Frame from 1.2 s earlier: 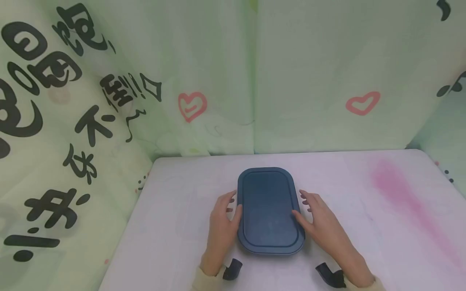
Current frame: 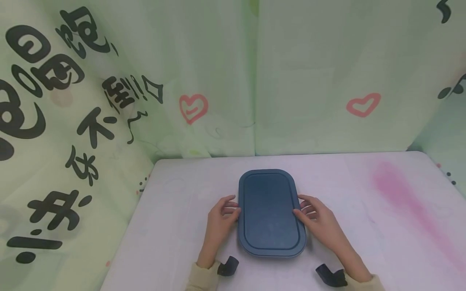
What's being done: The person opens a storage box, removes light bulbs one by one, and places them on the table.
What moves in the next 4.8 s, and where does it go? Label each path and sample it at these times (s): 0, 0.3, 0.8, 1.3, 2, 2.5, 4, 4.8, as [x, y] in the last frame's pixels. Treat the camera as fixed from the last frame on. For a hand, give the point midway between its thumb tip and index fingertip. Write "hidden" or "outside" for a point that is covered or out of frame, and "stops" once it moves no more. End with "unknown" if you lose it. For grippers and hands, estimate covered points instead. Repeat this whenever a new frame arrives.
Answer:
blue box lid: [271, 212] [271, 212] [271, 212] [271, 212] [271, 212] [270, 211] [261, 209] [247, 210]
left hand: [244, 201] [244, 201] [246, 202] [246, 202] [246, 202] [246, 202] [236, 200] [224, 201]
right hand: [300, 201] [301, 200] [302, 199] [302, 200] [303, 200] [303, 199] [294, 198] [281, 201]

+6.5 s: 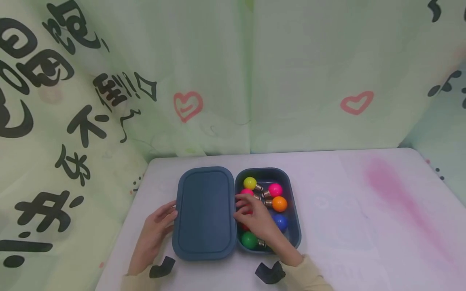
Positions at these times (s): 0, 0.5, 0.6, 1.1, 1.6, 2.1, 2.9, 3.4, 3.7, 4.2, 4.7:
blue box lid: [205, 213] [197, 214] [196, 215] [189, 215] [186, 216] [184, 218] [184, 222] stops
left hand: [185, 205] [178, 208] [177, 208] [171, 208] [168, 209] [168, 212] [167, 215] [174, 209] [181, 207] [195, 206] [218, 207]
right hand: [241, 204] [232, 205] [230, 206] [223, 207] [220, 209] [217, 209] [212, 215] [211, 212] [215, 209] [223, 205] [235, 202]

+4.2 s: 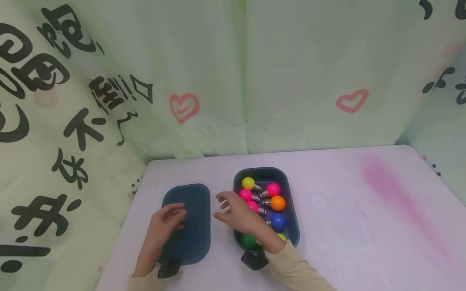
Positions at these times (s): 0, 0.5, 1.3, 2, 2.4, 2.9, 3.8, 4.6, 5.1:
left hand: [194, 207] [216, 207] [238, 208] stops
right hand: [222, 206] [233, 202] [253, 197] [257, 190] [257, 186] [256, 182] [255, 181] [255, 181] [259, 180]

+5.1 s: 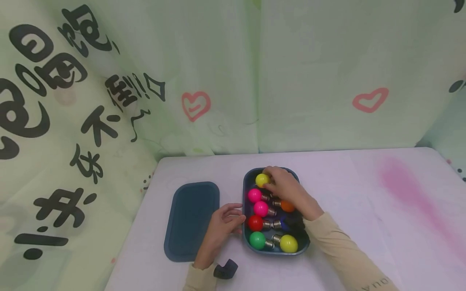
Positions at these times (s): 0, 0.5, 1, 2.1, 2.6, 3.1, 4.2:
yellow light bulb: [264, 181] [273, 178] [286, 177] [310, 178] [311, 181] [311, 184] [317, 195]
right hand: [268, 180] [279, 178] [291, 177] [313, 178] [314, 181] stops

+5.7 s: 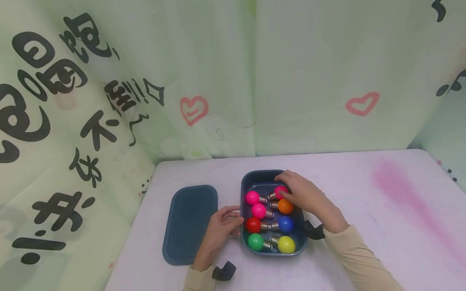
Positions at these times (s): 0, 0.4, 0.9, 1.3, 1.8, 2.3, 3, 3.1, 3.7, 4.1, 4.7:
pink light bulb: [255, 198] [255, 198] [255, 198] [255, 198] [254, 196] [254, 196] [259, 192] [261, 192] [274, 190] [285, 190] [301, 191]
right hand: [283, 187] [274, 190] [264, 193] [260, 193] [259, 194] [258, 194] [265, 191] [266, 191] [278, 191] [289, 191] [304, 194]

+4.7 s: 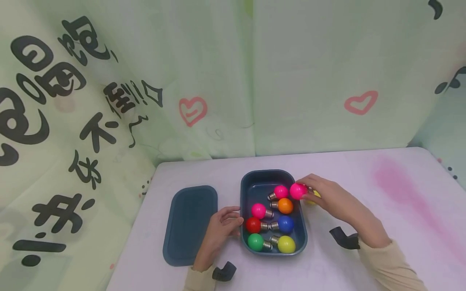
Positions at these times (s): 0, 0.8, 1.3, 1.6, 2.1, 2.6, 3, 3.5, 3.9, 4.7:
pink light bulb: [300, 191] [315, 197] [316, 201] [315, 202] [313, 203] [313, 203] [310, 203] [310, 203] [310, 203] hidden
right hand: [304, 193] [319, 198] [319, 202] [318, 203] [316, 204] [316, 202] [314, 201] [303, 199] [296, 200] [278, 203]

